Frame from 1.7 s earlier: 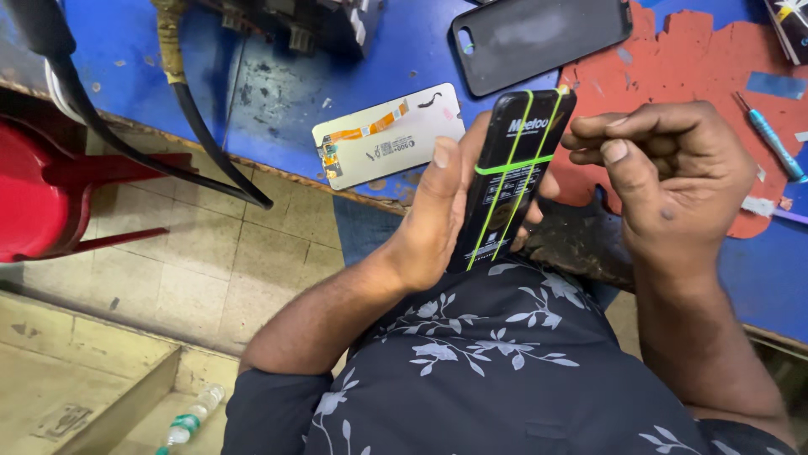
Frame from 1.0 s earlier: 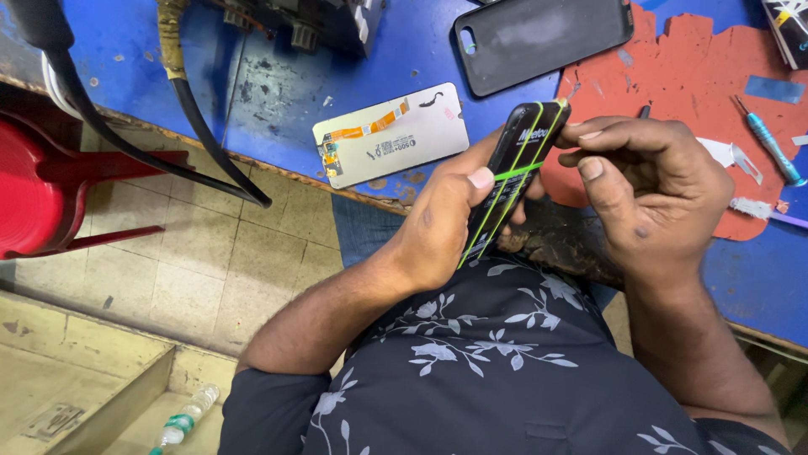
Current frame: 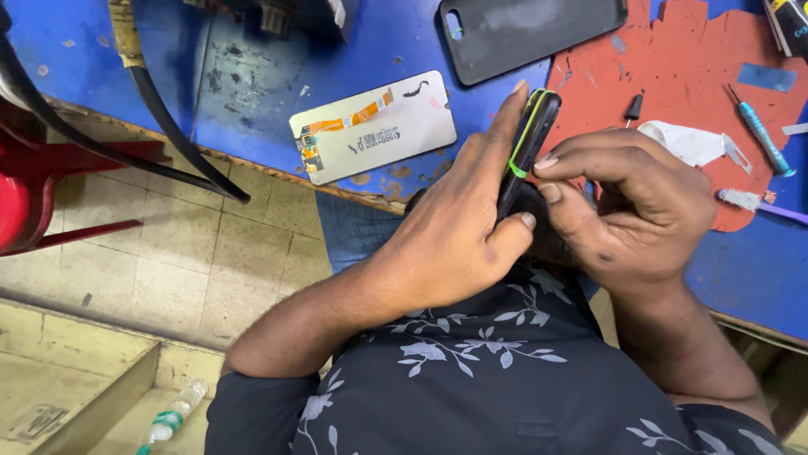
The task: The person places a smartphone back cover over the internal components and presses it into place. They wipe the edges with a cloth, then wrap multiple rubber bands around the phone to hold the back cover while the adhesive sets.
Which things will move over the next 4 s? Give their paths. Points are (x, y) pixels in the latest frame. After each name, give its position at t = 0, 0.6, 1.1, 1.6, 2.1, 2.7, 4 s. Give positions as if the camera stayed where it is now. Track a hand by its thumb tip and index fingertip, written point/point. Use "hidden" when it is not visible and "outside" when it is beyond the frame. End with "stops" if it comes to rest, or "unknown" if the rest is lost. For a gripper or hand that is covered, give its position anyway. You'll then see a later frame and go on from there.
black smartphone with printed screen film: (528, 149) (531, 149) (483, 157) (474, 157) (482, 160) stops
thick green rubber band: (518, 171) (521, 175) (484, 140) (478, 148) (483, 149) stops
left hand: (521, 221)/(515, 82) (515, 219)/(506, 83) (400, 106)/(521, 108) (393, 114)/(513, 130) (402, 118)/(515, 129) (397, 129)/(503, 91) (404, 134)/(501, 65)
right hand: (545, 177)/(559, 164) (544, 184)/(556, 167) (662, 154)/(681, 150) (630, 167)/(643, 157) (627, 171)/(639, 161) (618, 173)/(631, 164) (612, 175)/(623, 164)

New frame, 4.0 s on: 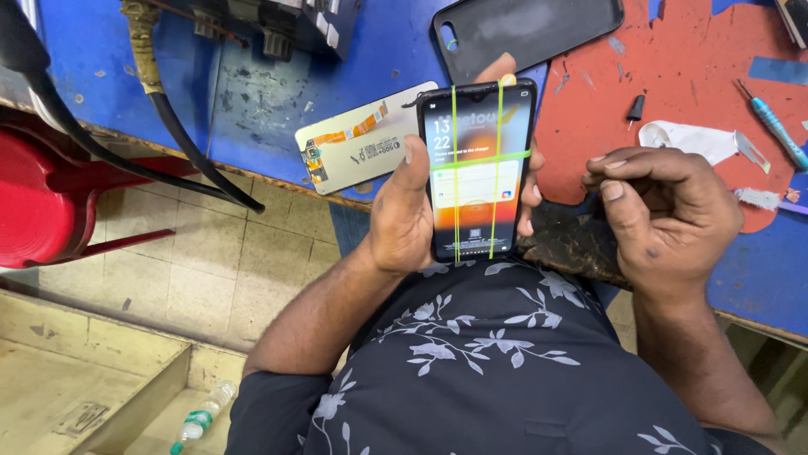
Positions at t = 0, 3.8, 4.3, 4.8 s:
black smartphone with printed screen film: (476, 171) (462, 157) (403, 160) (396, 160)
thick green rubber band: (480, 161) (471, 146) (396, 152) (391, 149)
left hand: (400, 146)/(497, 76) (454, 150)/(500, 111) (406, 147)/(436, 112) (402, 141)/(424, 90)
right hand: (612, 179)/(623, 168) (513, 12)/outside unknown

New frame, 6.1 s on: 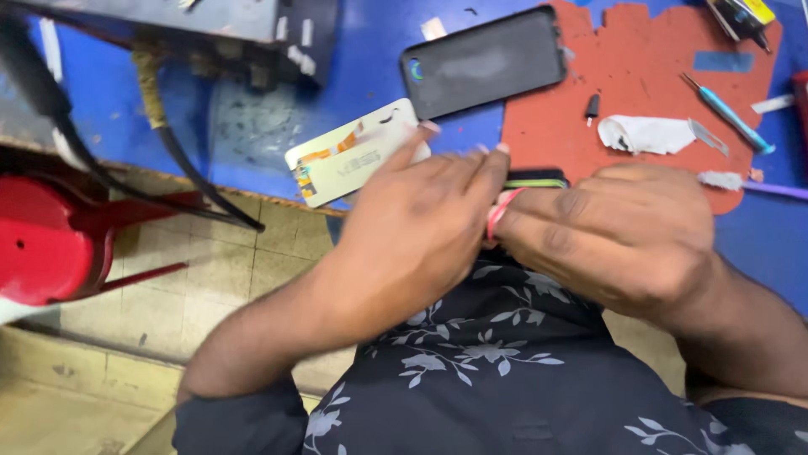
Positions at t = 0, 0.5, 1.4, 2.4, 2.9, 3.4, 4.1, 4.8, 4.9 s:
black smartphone with printed screen film: (530, 183) (477, 171) (518, 221) (358, 190) (368, 187) (359, 175) (350, 182) (448, 189) (441, 182)
black phone case: (482, 63) (482, 63) (482, 63) (458, 6) (442, 13) stops
pink rubber band: (500, 212) (574, 157) (569, 157) (353, 168) (366, 163) (349, 148) (341, 156) (450, 175) (444, 171)
thin green rubber band: hidden hidden hidden (417, 68) (417, 68) (417, 68) (409, 60) (500, 158) (516, 182)
thick green rubber band: (451, 182) (468, 223) hidden (385, 226) (395, 220) (387, 209) (379, 214) (463, 226) hidden
left hand: (473, 224)/(499, 153) (497, 176)/(519, 163) (515, 240)/(546, 187) (380, 197)/(397, 156) (390, 192)/(403, 148) (379, 174)/(388, 123) (368, 183)/(379, 137) (461, 203)/(475, 152) (455, 198)/(468, 146)
right hand: (510, 225)/(520, 206) (606, 185)/(610, 160) (529, 243)/(542, 195) (516, 21)/outside (435, 67)/(446, 60) (442, 78)/(444, 65) (433, 63)/(439, 44) (525, 156)/(567, 127) (545, 172)/(576, 139)

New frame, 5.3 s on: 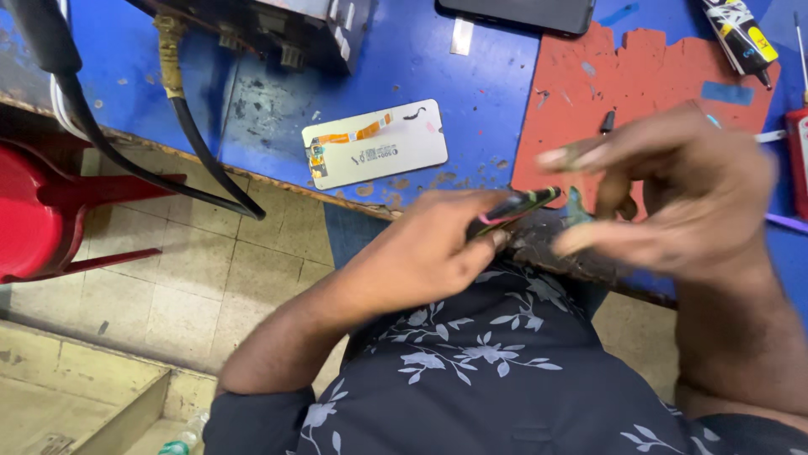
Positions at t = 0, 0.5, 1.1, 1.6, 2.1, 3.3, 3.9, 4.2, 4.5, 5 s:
black smartphone with printed screen film: (511, 212) (526, 215) (500, 162) (476, 162) (523, 150) (520, 189) (515, 209) (518, 210) (532, 197) (510, 124)
pink rubber band: (485, 220) (520, 216) (505, 133) (479, 129) (587, 138) (584, 161) (574, 177) (575, 179) (592, 160) (527, 70)
thin green rubber band: (564, 202) (489, 210) (515, 223) (474, 173) (537, 150) (536, 184) (526, 204) (526, 206) (546, 194) (518, 124)
thick green rubber band: hidden hidden hidden (484, 210) (478, 157) (484, 195) (475, 219) (471, 223) (481, 216) (497, 188)
left hand: (491, 240)/(526, 198) (485, 239)/(494, 219) (516, 190)/(530, 190) (496, 187)/(516, 172) (468, 170)/(470, 138) (462, 175)/(476, 160) (449, 171)/(464, 189) (452, 170)/(460, 195) (458, 165)/(466, 177) (497, 166)/(472, 121)
right hand: (563, 230)/(585, 164) (512, 232)/(534, 177) (568, 260)/(598, 260) (579, 151)/(577, 146) (563, 170)/(596, 133) (568, 182)/(582, 148) (560, 198)/(570, 166) (562, 199)/(570, 168) (570, 182)/(580, 133) (509, 265)/(568, 180)

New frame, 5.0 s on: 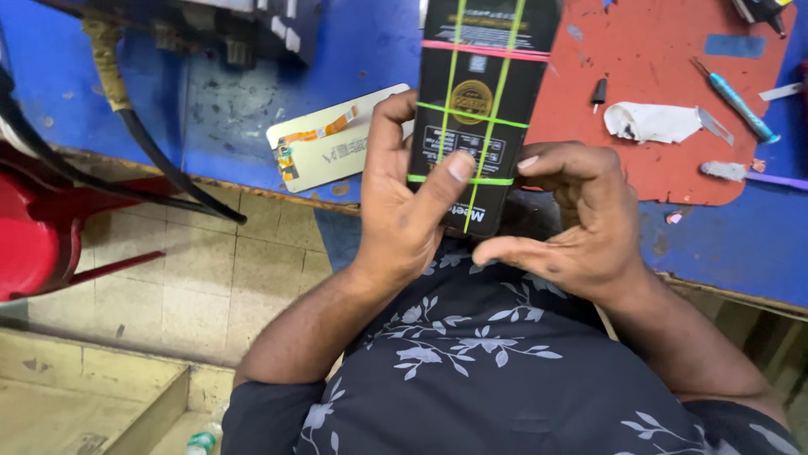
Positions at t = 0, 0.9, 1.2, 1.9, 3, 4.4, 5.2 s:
black smartphone with printed screen film: (473, 111) (451, 109) (472, 103) (530, 101) (510, 115) (527, 144) (509, 141)
pink rubber band: (485, 51) (451, 54) (469, 50) (533, 39) (526, 63) (533, 97) (517, 92)
thin green rubber band: (471, 115) (451, 117) (467, 109) (524, 106) (512, 122) (518, 166) (503, 193)
thick green rubber band: (467, 181) (450, 193) (464, 189) (514, 190) (491, 208) (515, 236) (519, 232)
left hand: (462, 159)/(436, 111) (464, 189)/(421, 113) (480, 185)/(426, 100) (486, 224)/(451, 186) (468, 214)/(429, 143) (487, 232)/(449, 166) (481, 227)/(437, 186)
right hand: (486, 259)/(540, 167) (482, 233)/(517, 189) (488, 226)/(530, 166) (534, 221)/(581, 186) (513, 242)/(549, 213) (521, 261)/(580, 176) (516, 258)/(567, 199)

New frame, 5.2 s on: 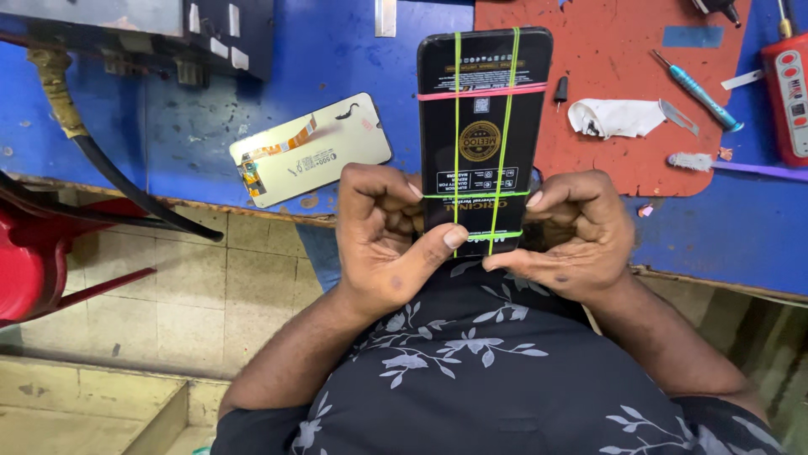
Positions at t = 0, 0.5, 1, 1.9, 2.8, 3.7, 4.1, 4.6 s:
black smartphone with printed screen film: (480, 142) (477, 138) (483, 138) (493, 134) (506, 198) (504, 212) (501, 219) (488, 200)
pink rubber band: (481, 92) (479, 86) (487, 85) (490, 81) (567, 178) (560, 199) (556, 207) (545, 187)
thin green rubber band: (476, 195) (474, 194) (477, 193) (484, 197) (453, 215) (453, 224) (453, 228) (445, 202)
thick green rubber band: (492, 235) (492, 232) (494, 232) (499, 232) (412, 229) (413, 233) (411, 237) (403, 211)
left hand: (455, 231)/(406, 192) (454, 228)/(408, 199) (451, 228)/(410, 195) (465, 226)/(413, 184) (448, 224)/(399, 192) (470, 235)/(444, 215) (473, 240)/(455, 218) (443, 233)/(405, 150)
right hand: (496, 260)/(543, 198) (494, 261)/(545, 183) (495, 260)/(548, 184) (502, 252)/(552, 188) (543, 195)/(560, 159) (535, 213)/(555, 193) (529, 219)/(550, 201) (529, 200)/(552, 183)

